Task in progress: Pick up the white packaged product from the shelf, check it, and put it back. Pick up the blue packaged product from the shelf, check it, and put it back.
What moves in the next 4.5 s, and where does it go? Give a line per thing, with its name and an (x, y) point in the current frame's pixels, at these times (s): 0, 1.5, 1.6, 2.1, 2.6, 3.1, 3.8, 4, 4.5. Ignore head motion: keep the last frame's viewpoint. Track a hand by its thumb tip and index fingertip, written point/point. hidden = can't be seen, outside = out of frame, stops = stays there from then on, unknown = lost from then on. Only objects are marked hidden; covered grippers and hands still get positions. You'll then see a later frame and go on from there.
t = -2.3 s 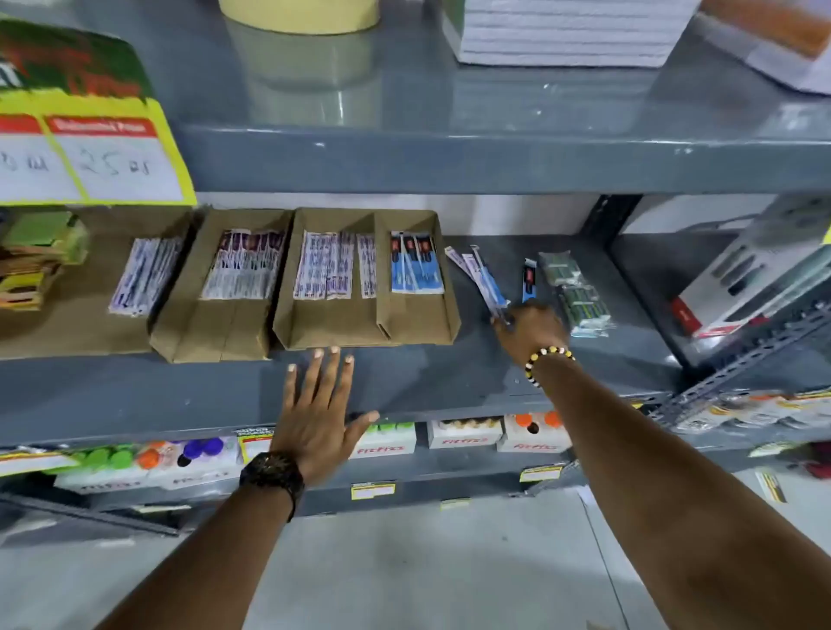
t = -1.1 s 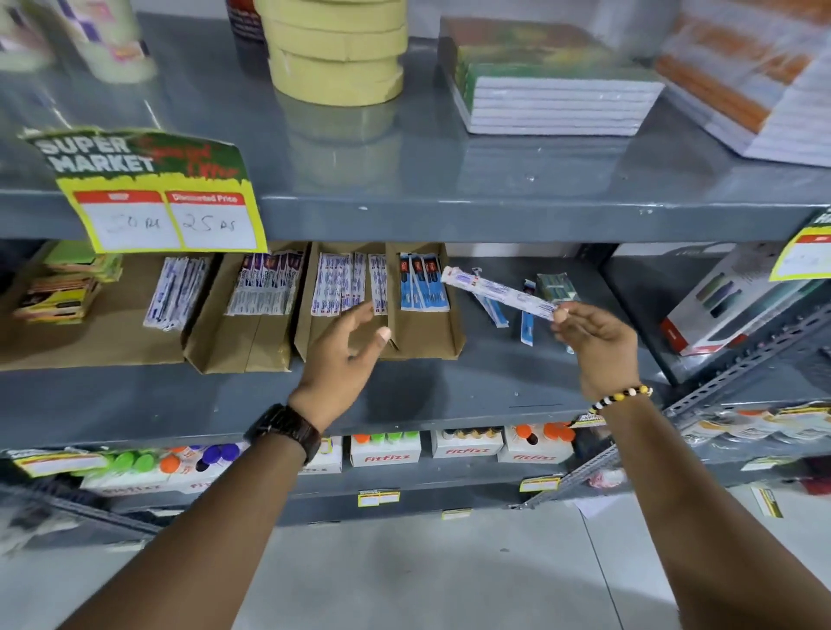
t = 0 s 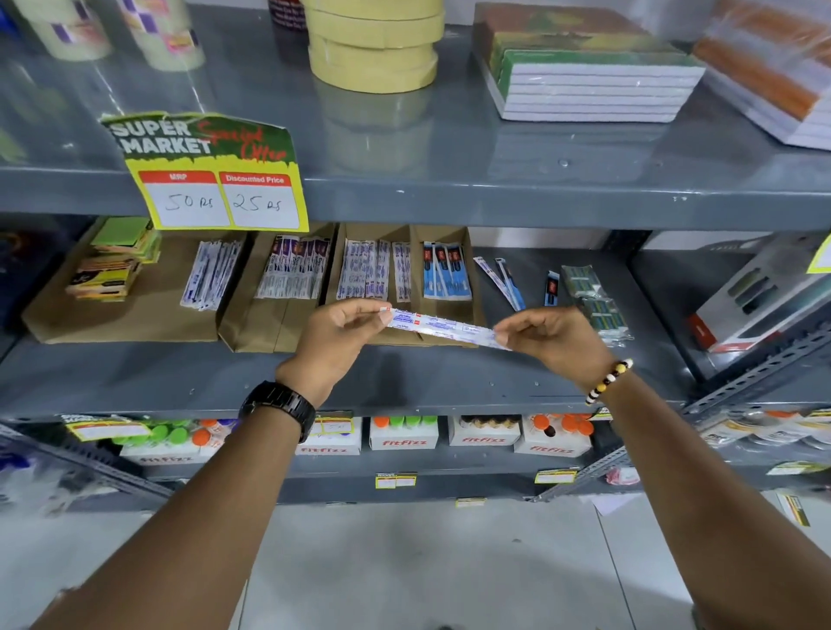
white and purple pen packet: (447, 329) hidden (388, 264) hidden hidden hidden hidden hidden hidden
blue pen packet: (512, 284) (512, 284) (512, 284) (512, 284) (512, 284) (513, 281) (510, 290) (498, 302) (488, 301)
left hand: (391, 314)/(391, 306) (360, 395)/(348, 356) (360, 395)/(348, 356) (367, 393)/(352, 353) (405, 382)/(384, 345) (405, 380)/(384, 343) (422, 316)/(407, 300) (432, 300)/(431, 295) (424, 311)/(427, 303)

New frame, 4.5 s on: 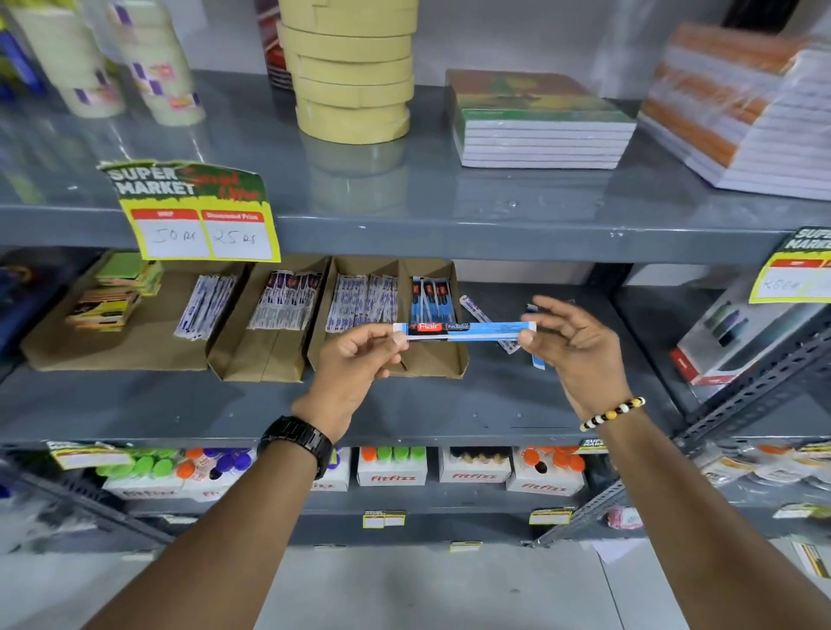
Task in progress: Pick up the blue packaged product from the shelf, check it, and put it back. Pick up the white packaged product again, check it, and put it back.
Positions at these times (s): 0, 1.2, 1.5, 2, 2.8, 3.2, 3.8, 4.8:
blue pen packet: (464, 331) (450, 324) (431, 307) (434, 298) hidden hidden hidden hidden
white and purple pen packet: (488, 322) (488, 322) (488, 322) (488, 322) (488, 323) (488, 322) (497, 310) (406, 346)
left hand: (399, 339)/(402, 331) (386, 411)/(371, 380) (382, 411)/(371, 379) (381, 411)/(371, 378) (382, 413)/(370, 380) (382, 414)/(371, 378) (383, 378)/(377, 354) (331, 347)/(334, 337)
right hand: (522, 337)/(534, 302) (468, 352)/(466, 344) (438, 325)/(432, 320) (428, 324)/(429, 314) (505, 345)/(510, 351) (510, 346)/(512, 346) (536, 329)/(538, 325) (468, 352)/(462, 347)

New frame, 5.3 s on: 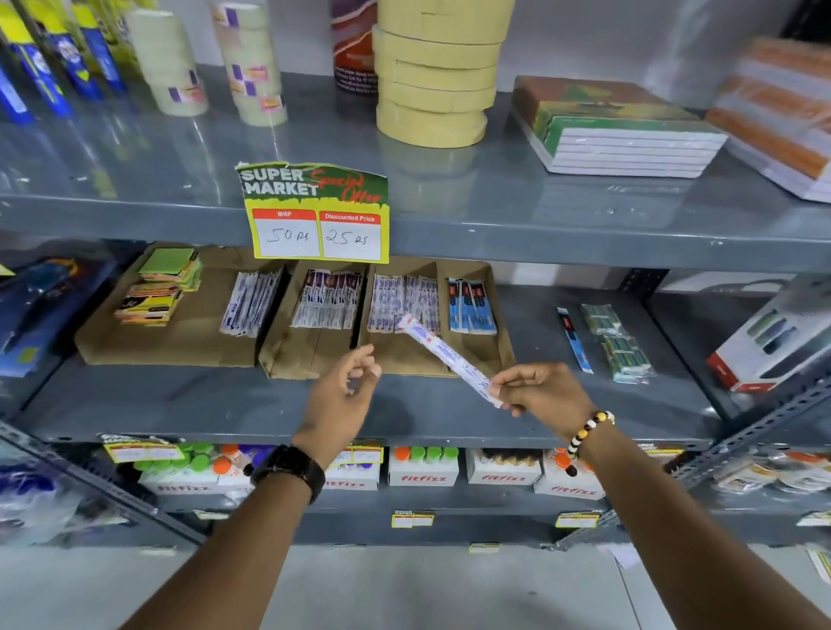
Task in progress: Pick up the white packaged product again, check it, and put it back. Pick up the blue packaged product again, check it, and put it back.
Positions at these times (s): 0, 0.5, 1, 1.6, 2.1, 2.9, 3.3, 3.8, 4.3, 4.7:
white and purple pen packet: (452, 360) (416, 305) (420, 303) hidden hidden hidden hidden hidden hidden hidden
blue pen packet: (574, 339) (574, 339) (574, 339) (574, 339) (574, 339) (577, 326) (516, 346) (485, 360) (475, 364) (488, 382)
left hand: (377, 368)/(376, 349) (401, 416)/(394, 387) (401, 413)/(394, 382) (400, 411)/(391, 383) (451, 425)/(437, 393) (448, 410)/(428, 374) (446, 340)/(439, 319) (413, 355)/(418, 347) (406, 355)/(410, 348) (419, 360)/(422, 352)
right hand: (491, 391)/(492, 388) (426, 329)/(429, 319) (419, 312)/(424, 313) (524, 366)/(510, 359) (605, 371)/(592, 369) (595, 359)/(596, 360) (568, 361)/(559, 359) (548, 362)/(545, 359) (535, 367)/(532, 365) (526, 413)/(526, 413)

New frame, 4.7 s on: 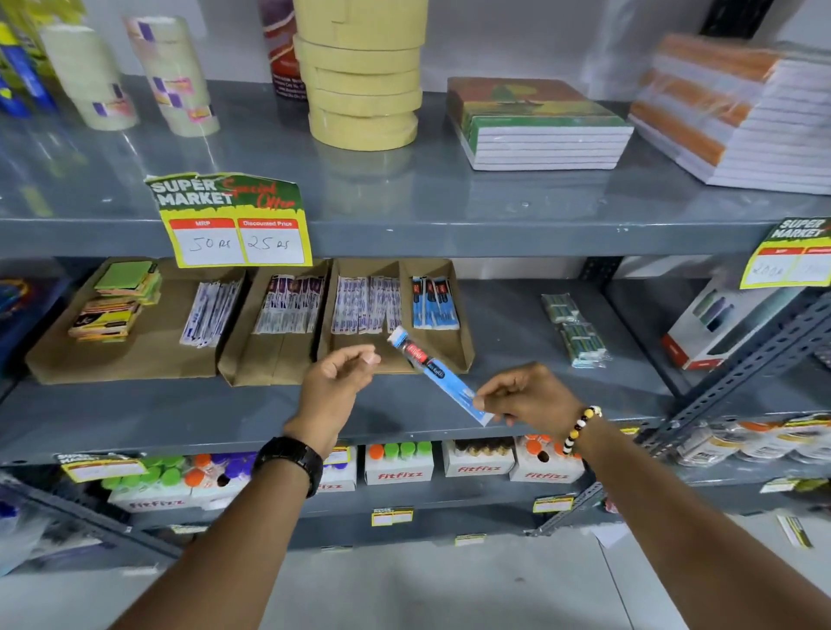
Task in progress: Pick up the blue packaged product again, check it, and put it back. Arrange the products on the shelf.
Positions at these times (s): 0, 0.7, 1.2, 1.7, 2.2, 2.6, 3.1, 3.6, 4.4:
blue pen packet: (440, 375) (434, 307) (430, 315) (431, 312) (428, 303) stops
left hand: (371, 358)/(375, 350) (378, 407)/(370, 389) stops
right hand: (477, 403)/(478, 403) (437, 323)/(444, 322) (453, 329)/(442, 327) (440, 363)/(426, 343) (429, 355)/(429, 343) (432, 350)/(432, 328) (425, 353)/(427, 326) (431, 351)/(431, 319) (432, 345)/(435, 320)

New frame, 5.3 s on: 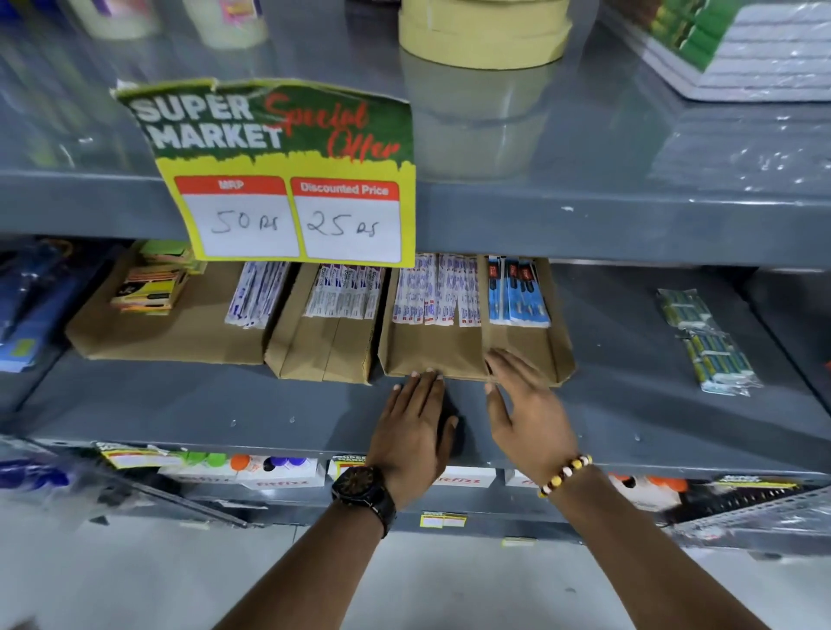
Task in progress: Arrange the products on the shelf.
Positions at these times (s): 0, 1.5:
left hand: (449, 416)/(438, 380) (440, 345)/(428, 308)
right hand: (493, 390)/(487, 355) (448, 332)/(447, 327)

